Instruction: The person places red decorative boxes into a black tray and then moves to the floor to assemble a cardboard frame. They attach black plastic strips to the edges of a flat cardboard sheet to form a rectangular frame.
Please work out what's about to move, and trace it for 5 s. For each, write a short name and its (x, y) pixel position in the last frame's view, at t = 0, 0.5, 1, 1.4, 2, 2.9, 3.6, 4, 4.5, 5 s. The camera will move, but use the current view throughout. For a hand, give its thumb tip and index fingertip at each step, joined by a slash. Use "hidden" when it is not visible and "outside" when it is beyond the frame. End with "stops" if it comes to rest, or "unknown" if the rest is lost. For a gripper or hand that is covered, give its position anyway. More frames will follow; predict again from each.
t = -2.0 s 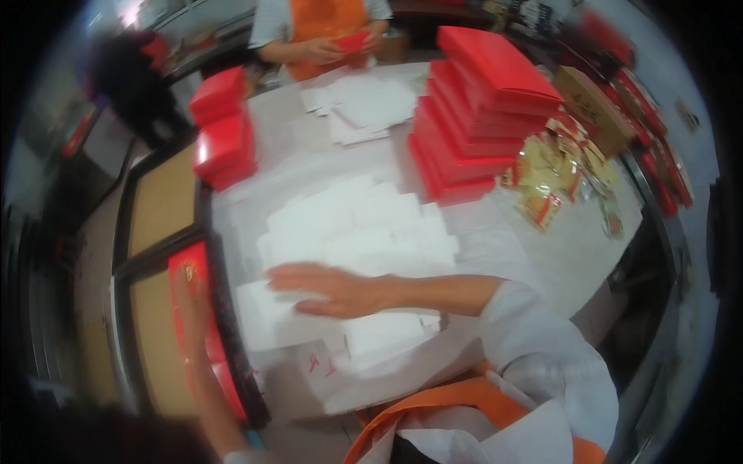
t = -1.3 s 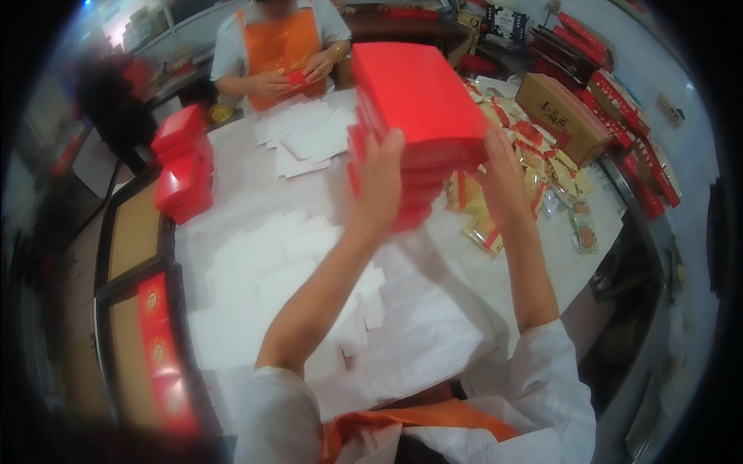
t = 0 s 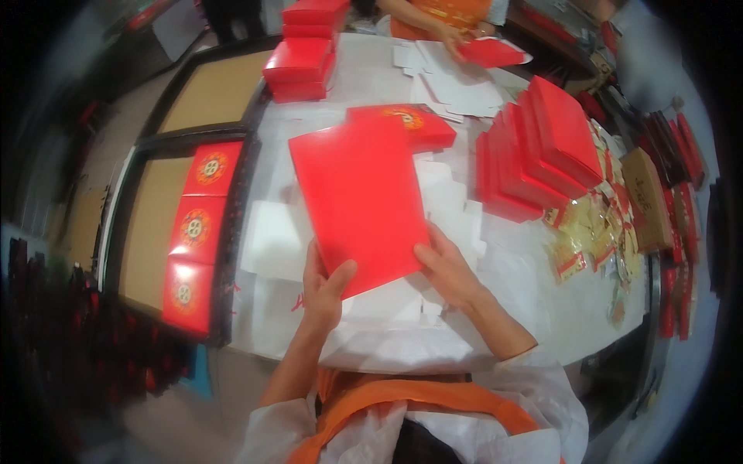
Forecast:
rectangular red decorative box: (360, 203) (137, 185) (168, 191) (176, 184) (174, 178) (123, 236) (167, 181) (160, 180) (128, 188) (180, 176)
rectangular red decorative box: (409, 124) (409, 124) (409, 124) (396, 126) (382, 101) (343, 174) (346, 163) (344, 163) (349, 164) (337, 166)
left hand: (352, 262)/(336, 229) (152, 222)/(140, 197) (145, 217)/(133, 217) (163, 206)/(148, 210) (158, 199)/(156, 199) (105, 210)/(108, 188) (186, 211)/(166, 184) (184, 203)/(174, 179) (123, 208)/(103, 214) (166, 213)/(161, 217)
right hand: (414, 242)/(410, 216) (369, 227)/(363, 205) (416, 147)/(415, 135) (424, 112)/(428, 112) (428, 97)/(411, 104) (390, 157)/(375, 161) (393, 155)/(376, 159) (393, 156)/(375, 161) (397, 158)/(379, 163) (385, 159)/(368, 162)

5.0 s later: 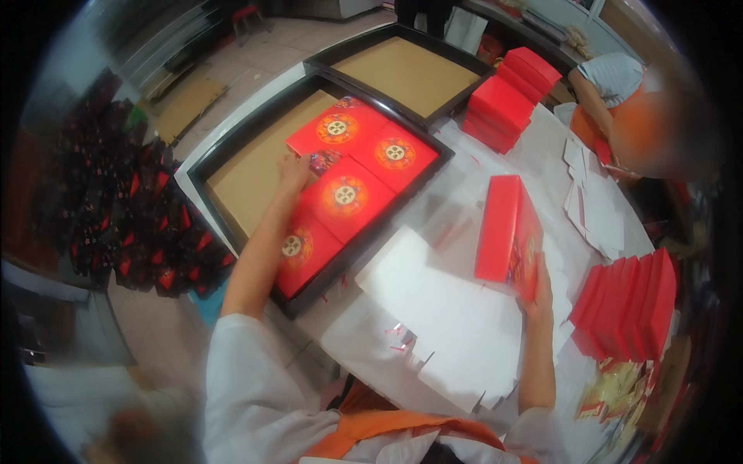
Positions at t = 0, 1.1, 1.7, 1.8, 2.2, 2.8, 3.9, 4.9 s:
rectangular red decorative box: (511, 235) (511, 245) (445, 234) (428, 223) (232, 178) (270, 186) (280, 191) (280, 191)
left hand: (305, 154)/(295, 153) (450, 314)/(430, 267) (413, 290)/(416, 271) (376, 272)/(385, 255) (196, 176)/(196, 175) (243, 200)/(232, 198) (362, 133)/(357, 107) (478, 95)/(483, 111)
right hand: (541, 252)/(525, 243) (485, 304)/(482, 277) (448, 299)/(439, 275) (436, 303)/(428, 275) (492, 273)/(486, 261) (491, 275)/(482, 267) (645, 380)/(645, 371) (526, 118)/(525, 125)

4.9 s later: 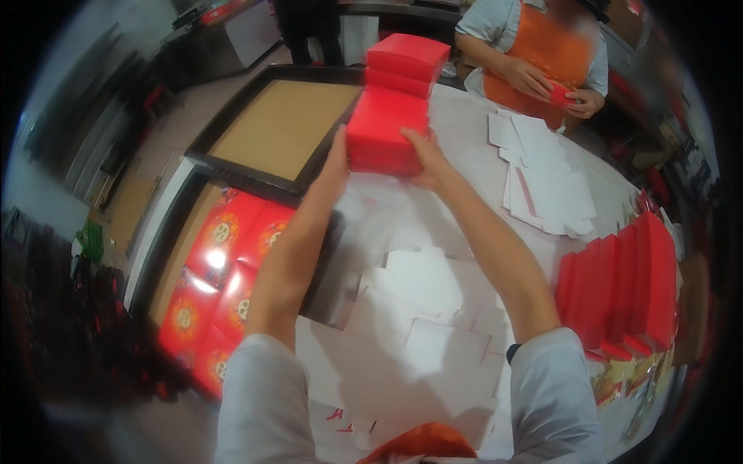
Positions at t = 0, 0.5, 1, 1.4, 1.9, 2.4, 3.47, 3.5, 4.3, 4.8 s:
square red decorative box: (384, 167) (294, 243) (293, 324) (307, 310) (161, 226) (178, 216) (184, 252) (183, 252) (183, 227) (196, 220)
square red decorative box: (384, 151) (364, 192) (318, 348) (329, 323) (360, 310) (386, 317) (367, 332) (366, 333) (370, 341) (361, 339)
square red decorative box: (389, 119) (423, 182) (367, 331) (369, 306) (405, 298) (428, 306) (413, 317) (412, 318) (415, 326) (409, 324)
left hand: (342, 125)/(364, 135) (350, 230)/(340, 229) (289, 354)/(259, 336) (297, 323)/(314, 303) (155, 253)/(157, 239) (158, 226)/(155, 225) (210, 271)/(179, 251) (208, 271)/(179, 252) (191, 262)/(184, 225) (203, 226)/(199, 229)
right hand: (409, 125)/(420, 127) (455, 223)/(433, 200) (428, 346)/(395, 320) (420, 320)/(386, 301) (446, 302)/(417, 289) (459, 304)/(438, 294) (452, 307)/(426, 298) (451, 307)/(426, 298) (452, 316)/(426, 305) (450, 314)/(425, 305)

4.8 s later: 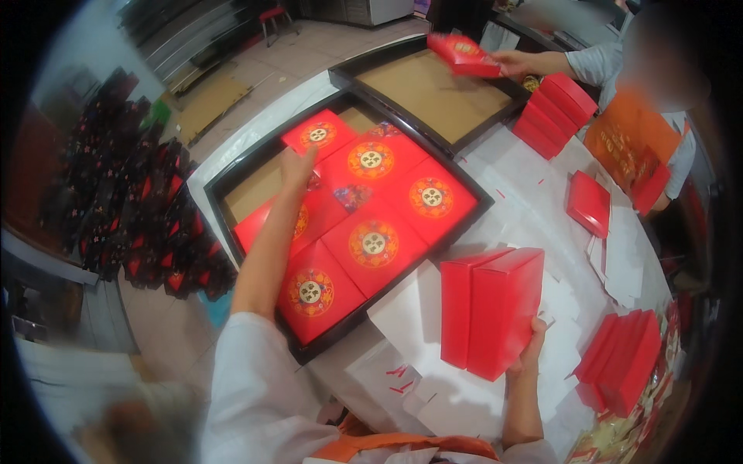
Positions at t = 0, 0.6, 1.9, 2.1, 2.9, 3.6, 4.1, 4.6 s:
square red decorative box: (318, 136) (343, 123) stops
square red decorative box: (457, 311) (489, 261) (264, 153) (269, 159) (375, 246) (348, 217) (256, 160) (291, 160)
square red decorative box: (506, 311) (531, 268) (517, 266) (521, 266) (518, 269) (519, 272) (516, 275) (507, 275)
left hand: (325, 144)/(311, 146) (374, 187)/(370, 165) (279, 188)/(260, 133) (277, 189)/(266, 138) (378, 282)/(379, 214) (377, 252)/(342, 186) (263, 202)/(271, 142) (300, 186)/(301, 147)
right hand: (533, 316)/(513, 301) (542, 295)/(516, 273) (529, 300)/(521, 289) (533, 302)/(524, 288) (531, 304)/(519, 289) stops

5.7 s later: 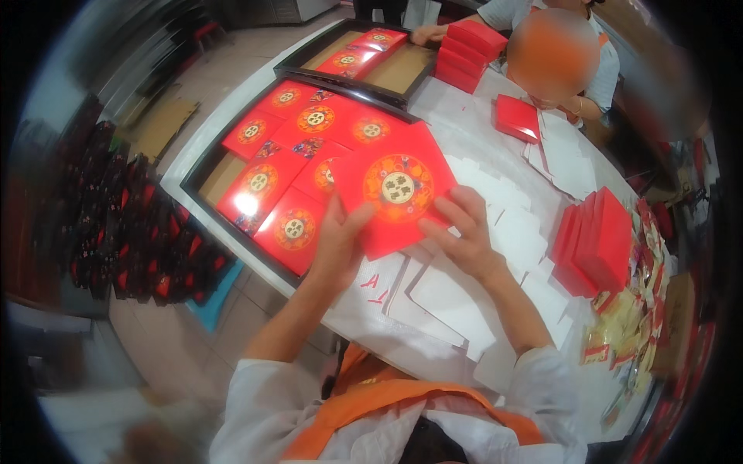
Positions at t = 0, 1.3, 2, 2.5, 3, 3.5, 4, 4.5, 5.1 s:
rectangular red decorative box: (315, 119) (315, 119) (315, 119) (315, 119) (315, 130) (316, 139) (322, 139) (337, 132) (307, 71)
rectangular red decorative box: (258, 182) (258, 182) (258, 182) (258, 182) (246, 188) (243, 180) (245, 191) (257, 180) (199, 108)
square red decorative box: (286, 97) (286, 97) (286, 97) (286, 97) (296, 100) (295, 104) (297, 105) (309, 99) (295, 23)
square red decorative box: (251, 132) (251, 132) (251, 132) (251, 132) (254, 132) (254, 130) (254, 134) (263, 124) (231, 38)
square red decorative box: (396, 189) (213, 166) (218, 171) (219, 170) (216, 167) (216, 159) (214, 166) (222, 155) (177, 64)
black tray with brown base: (294, 158) (294, 158) (294, 158) (300, 156) (287, 166) (286, 171) (292, 176) (305, 167) (249, 105)
left hand: (365, 201)/(362, 179) (202, 172)/(174, 179) (212, 182)/(195, 188) (251, 218)/(238, 222) (234, 222)/(224, 218) (232, 251)/(239, 247) (246, 263)/(246, 269) (246, 255)/(239, 252) (128, 187)/(125, 171)
right hand: (437, 223)/(429, 215) (421, 200)/(417, 183) (420, 201)/(414, 187) (410, 200)/(404, 192) (423, 191)/(418, 186) (392, 153)/(399, 152) (391, 154)/(395, 156) (393, 151)/(396, 159) (397, 127)/(399, 131)

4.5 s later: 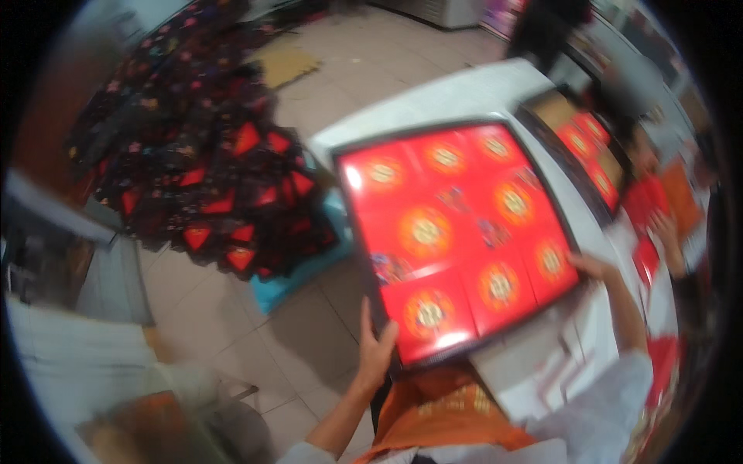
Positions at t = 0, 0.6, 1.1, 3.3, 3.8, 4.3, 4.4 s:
rectangular red decorative box: (514, 203) (563, 154) hidden hidden hidden hidden hidden
rectangular red decorative box: (424, 231) (438, 130) hidden hidden hidden hidden hidden
square red decorative box: (495, 147) (553, 74) hidden hidden hidden hidden hidden
square red decorative box: (445, 157) (488, 48) hidden hidden hidden hidden hidden
square red decorative box: (382, 174) (387, 17) hidden hidden hidden hidden hidden
black tray with brown base: (476, 232) (499, 158) hidden hidden hidden hidden hidden
left hand: (390, 324)/(364, 304) (316, 269)/(262, 178) unknown
right hand: (562, 253)/(551, 254) (605, 263)/(593, 254) unknown

